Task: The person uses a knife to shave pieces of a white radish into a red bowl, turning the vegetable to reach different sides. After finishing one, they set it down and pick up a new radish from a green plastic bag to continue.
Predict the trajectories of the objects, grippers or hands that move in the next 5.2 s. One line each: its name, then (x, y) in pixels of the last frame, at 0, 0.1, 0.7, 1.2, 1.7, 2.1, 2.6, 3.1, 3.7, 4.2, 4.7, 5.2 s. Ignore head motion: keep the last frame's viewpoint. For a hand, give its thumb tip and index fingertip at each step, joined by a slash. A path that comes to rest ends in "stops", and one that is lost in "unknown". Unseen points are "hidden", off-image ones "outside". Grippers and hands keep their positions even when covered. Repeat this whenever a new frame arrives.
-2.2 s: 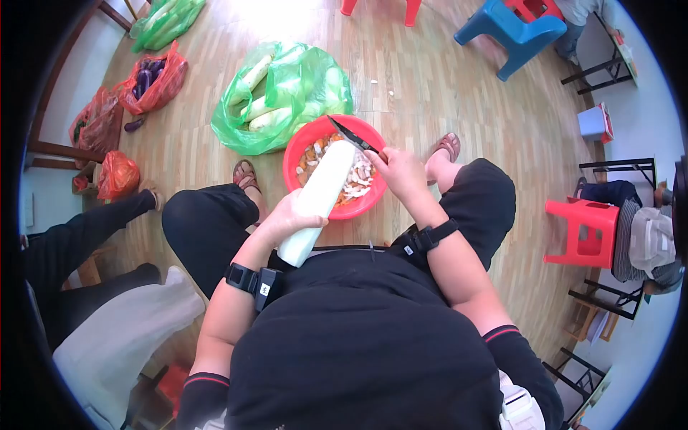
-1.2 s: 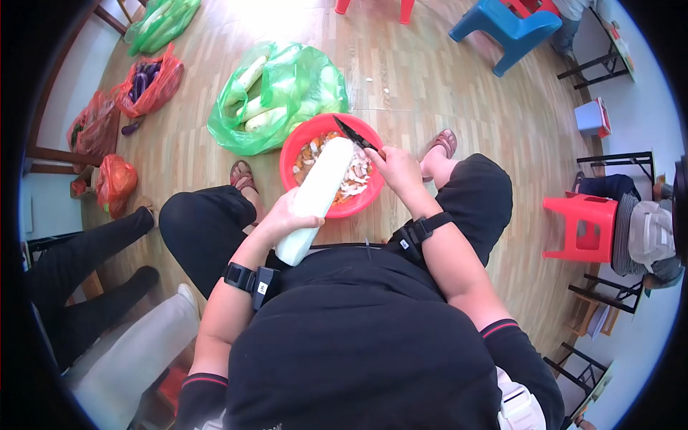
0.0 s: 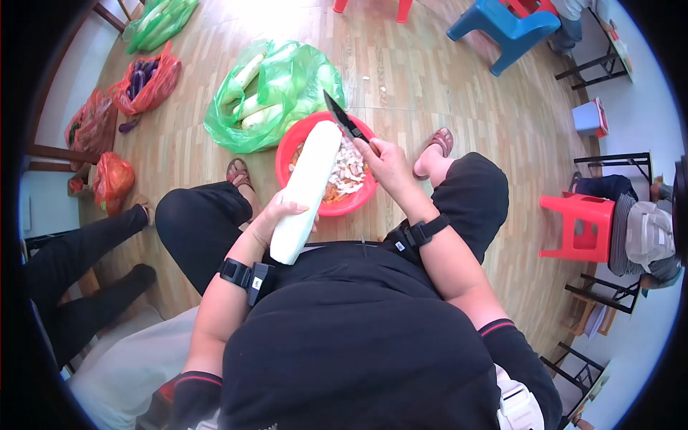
knife with dark blade and brown handle: (355, 133) (338, 144) (322, 158) (327, 155) (336, 147) (319, 173) (333, 155) (357, 132) (362, 134) (360, 132) (350, 142) (346, 158)
left hand: (304, 206)/(317, 195) (300, 202)/(315, 195) (290, 194)/(313, 195) (288, 194)/(315, 198) (290, 197)/(317, 203) (298, 201)/(318, 202) (305, 204)/(316, 199) (300, 208)/(319, 200) (295, 212)/(322, 205) (286, 194)/(313, 195) (299, 203)/(318, 199) (307, 204)/(317, 200)
right hand: (356, 144)/(368, 160) (344, 155)/(358, 169) (327, 171)/(348, 180) (332, 167)/(349, 176) (337, 161)/(352, 171) (324, 182)/(343, 186) (342, 167)/(362, 174) (359, 143)/(374, 156) (360, 142)/(362, 159) (363, 150)/(362, 123) (364, 158)/(367, 133) (357, 170)/(357, 153)

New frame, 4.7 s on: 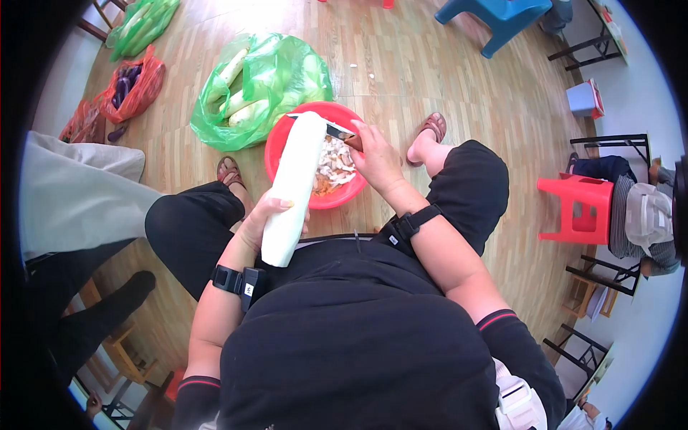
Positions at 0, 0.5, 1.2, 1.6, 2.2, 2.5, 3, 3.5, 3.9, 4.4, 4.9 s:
peeled white radish: (294, 188) (297, 190) (286, 182) (290, 186) (318, 185) (314, 185) (281, 181) (287, 179) (291, 183) (292, 182) (296, 182)
knife with dark blade and brown handle: (338, 133) (334, 150) (343, 135) (339, 133) (363, 117) (363, 123) (309, 176) (312, 159) (319, 150) (324, 147) (325, 147)
left hand: (286, 202)/(307, 195) (295, 201)/(306, 195) (279, 186)/(301, 190) (279, 191)/(305, 196) (307, 196)/(334, 196) (326, 210)/(317, 176) (290, 186)/(292, 178) (296, 191)/(296, 178) (300, 198)/(294, 180) (301, 199)/(296, 178) (301, 205)/(299, 180)
right hand: (353, 149)/(354, 123) (346, 161)/(346, 144) (350, 150)/(353, 146) (343, 142)/(340, 153) (356, 115)/(343, 127) (344, 122)/(342, 131) (317, 184)/(326, 183) (321, 169)/(334, 172) (328, 162)/(341, 164) stops

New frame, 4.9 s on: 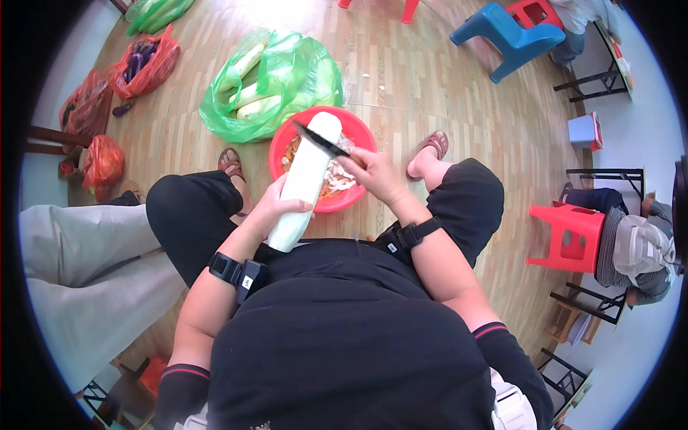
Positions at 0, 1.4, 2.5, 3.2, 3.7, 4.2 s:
peeled white radish: (305, 181) (305, 183) (275, 164) (275, 105) (308, 109) (350, 192)
knife with dark blade and brown handle: (337, 150) (364, 126) (351, 145) (355, 128) (372, 137) (421, 138)
left hand: (308, 203)/(307, 179) (287, 204)/(319, 195) (275, 178)/(292, 175) (320, 162)/(305, 105) (330, 146)/(321, 95) (308, 192)/(352, 177)
right hand: (339, 164)/(352, 170) (364, 136)/(362, 156) (351, 152)/(351, 165) (352, 123)/(323, 138) (370, 124)/(340, 131) (405, 128)/(388, 137)

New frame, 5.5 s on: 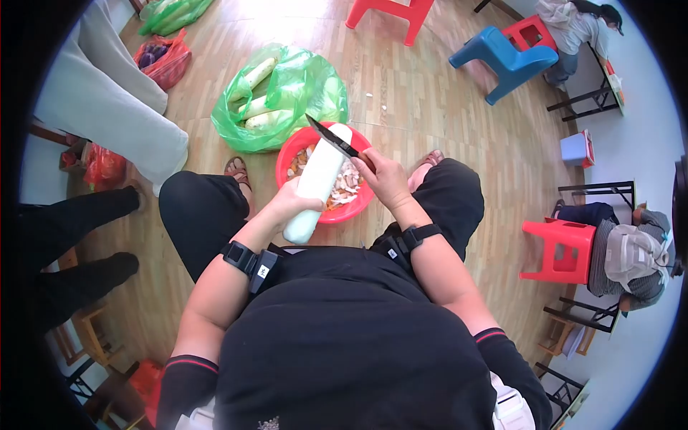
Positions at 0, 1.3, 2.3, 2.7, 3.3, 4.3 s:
knife with dark blade and brown handle: (348, 149) (326, 175) (349, 155) (355, 152) (360, 145) (361, 146)
left hand: (322, 205)/(321, 184) (319, 207)/(311, 186) (317, 206)/(304, 182) (313, 209)/(298, 185) (313, 208)/(295, 185) (309, 209)/(292, 185)
right hand: (354, 162)/(361, 161) (338, 181)/(342, 176) (356, 167)/(361, 167) (355, 166)/(361, 165) (363, 158)/(372, 160) (360, 161)/(368, 164)

